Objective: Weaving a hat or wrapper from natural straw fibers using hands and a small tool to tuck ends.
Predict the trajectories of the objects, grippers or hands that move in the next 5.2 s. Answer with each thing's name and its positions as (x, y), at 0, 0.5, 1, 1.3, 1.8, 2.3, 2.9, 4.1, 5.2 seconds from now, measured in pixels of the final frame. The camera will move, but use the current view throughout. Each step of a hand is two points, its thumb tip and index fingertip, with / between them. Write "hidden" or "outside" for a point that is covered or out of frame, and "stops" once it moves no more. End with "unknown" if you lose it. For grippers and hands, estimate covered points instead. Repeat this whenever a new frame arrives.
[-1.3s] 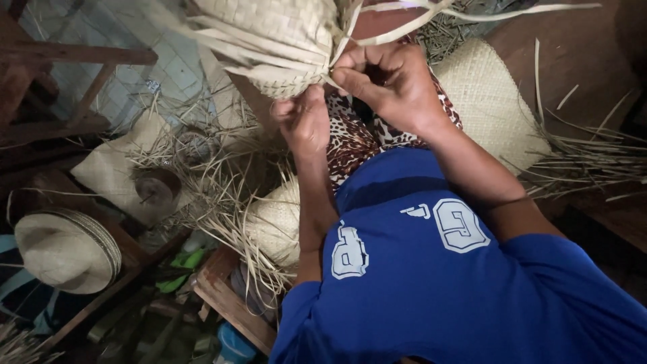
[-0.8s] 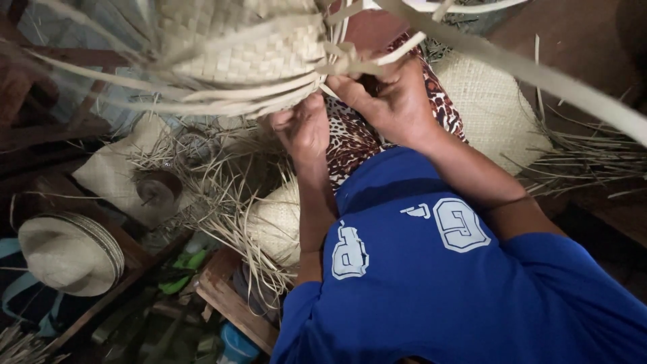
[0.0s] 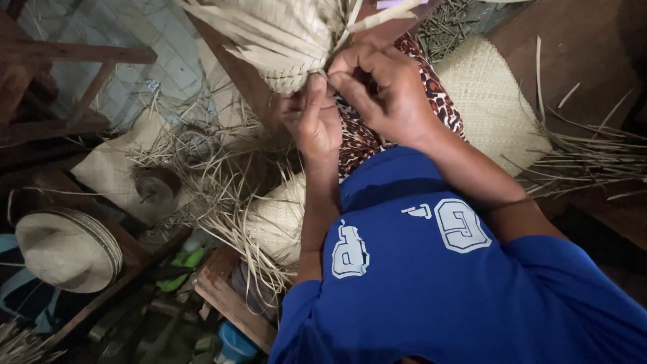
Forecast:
partly woven straw hat: (278, 35) (247, 43) (221, 52) (231, 44) (241, 41) (232, 38) (244, 42) (258, 30) (255, 40)
left hand: (319, 89)/(303, 77) (316, 105)/(281, 84) (305, 109)/(272, 100) (303, 107)/(272, 93) (309, 107)/(278, 96) (310, 102)/(275, 96) (321, 83)/(298, 69) (302, 87)/(302, 82) (307, 110)/(292, 112)
right hand: (340, 77)/(338, 79) (337, 71)/(337, 86) (347, 85)/(339, 75) (341, 97)/(323, 80) (343, 92)/(326, 80) (329, 92)/(329, 71) (353, 51)/(343, 26) (333, 69)/(331, 33) (353, 87)/(346, 84)

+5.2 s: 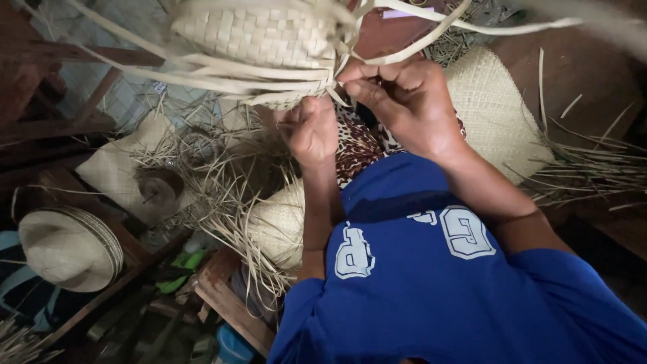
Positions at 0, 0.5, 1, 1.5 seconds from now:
partly woven straw hat: (263, 45) (278, 48) (283, 52) (280, 54)
left hand: (311, 115)/(297, 116) (315, 121)/(258, 82) (315, 130)/(279, 114) (317, 132)/(269, 113)
right hand: (359, 93)/(352, 90) (356, 116)/(367, 74) (356, 117)/(372, 55) (362, 120)/(375, 93)

